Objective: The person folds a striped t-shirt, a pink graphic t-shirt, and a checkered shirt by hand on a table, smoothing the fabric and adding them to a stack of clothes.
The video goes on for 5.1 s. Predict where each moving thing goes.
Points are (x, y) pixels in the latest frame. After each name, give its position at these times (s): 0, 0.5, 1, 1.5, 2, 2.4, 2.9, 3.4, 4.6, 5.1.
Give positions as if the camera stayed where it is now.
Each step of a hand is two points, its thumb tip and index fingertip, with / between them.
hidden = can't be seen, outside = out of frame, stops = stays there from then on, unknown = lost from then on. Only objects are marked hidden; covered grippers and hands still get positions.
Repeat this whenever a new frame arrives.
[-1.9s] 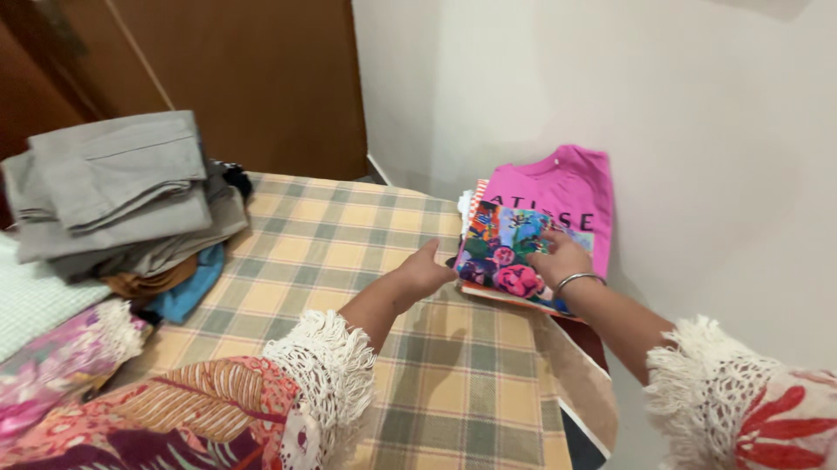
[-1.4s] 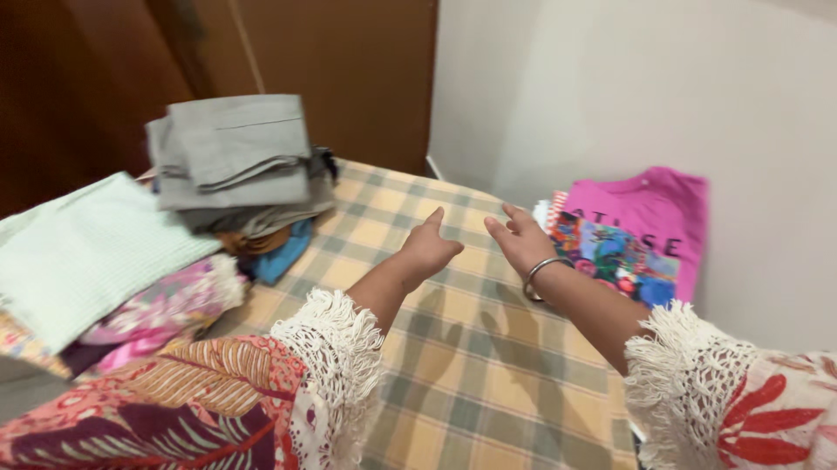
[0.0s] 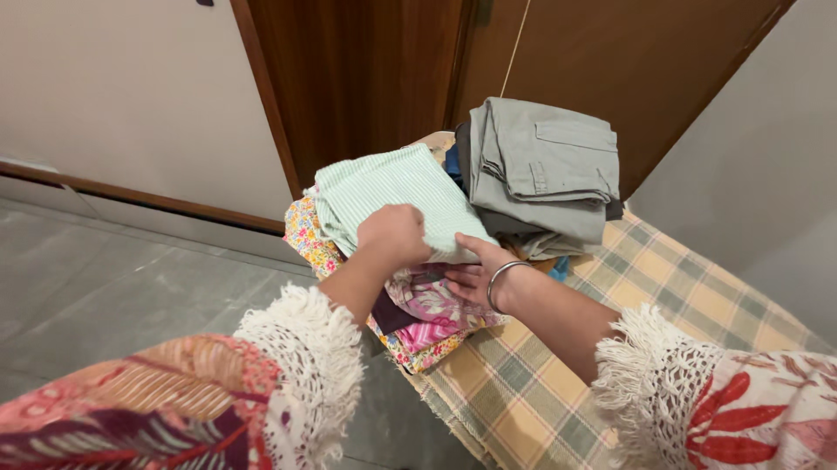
mint green checkered shirt: (395, 200) (475, 316) (581, 408) (674, 449) outside outside outside outside outside outside
left hand: (418, 250)/(416, 239) (526, 292)/(514, 300) (493, 350)/(473, 338) (723, 419)/(697, 406) (624, 395)/(603, 374) (623, 465)/(595, 411) outside outside (528, 297)/(534, 295) (708, 431)/(687, 392)
right hand: (458, 239)/(457, 255) (557, 312)/(539, 314) (710, 469)/(713, 453) (779, 392)/(743, 400) outside outside (719, 433)/(734, 419) (692, 447)/(702, 414) (791, 454)/(785, 460) outside

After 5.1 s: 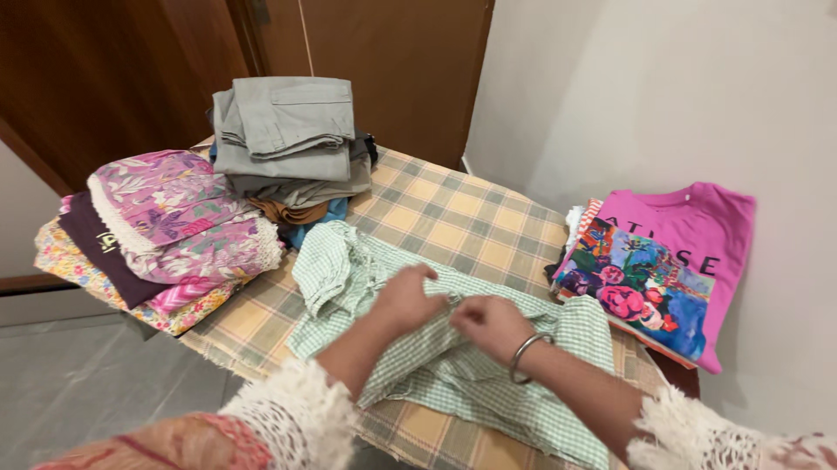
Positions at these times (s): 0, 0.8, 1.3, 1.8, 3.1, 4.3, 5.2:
mint green checkered shirt: (445, 350) (443, 342) (438, 345) (389, 300) (325, 293) (408, 281) (402, 299)
left hand: (441, 297)/(430, 275) (409, 338)/(392, 327) (441, 329)/(443, 305) (322, 167)/(335, 157) (274, 300)/(305, 281) (281, 230)/(297, 210) (257, 220)/(267, 210)
right hand: (453, 329)/(456, 327) (472, 372)/(476, 349) (452, 317)/(460, 304) (492, 357)/(489, 323) (377, 369)/(412, 359) (512, 377)/(524, 364) (498, 442)/(524, 419)

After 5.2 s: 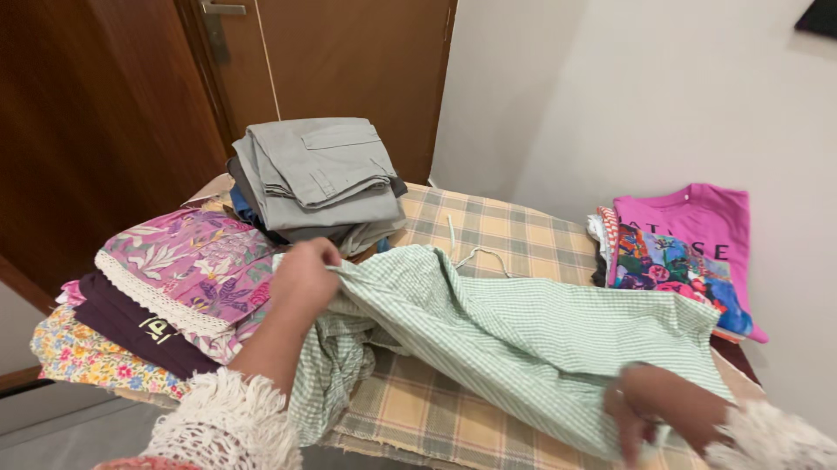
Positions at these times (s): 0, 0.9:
mint green checkered shirt: (490, 337) (503, 254)
left hand: (331, 279)/(337, 267) (354, 138)/(384, 147)
right hand: (608, 460)/(612, 431) (652, 376)/(649, 352)

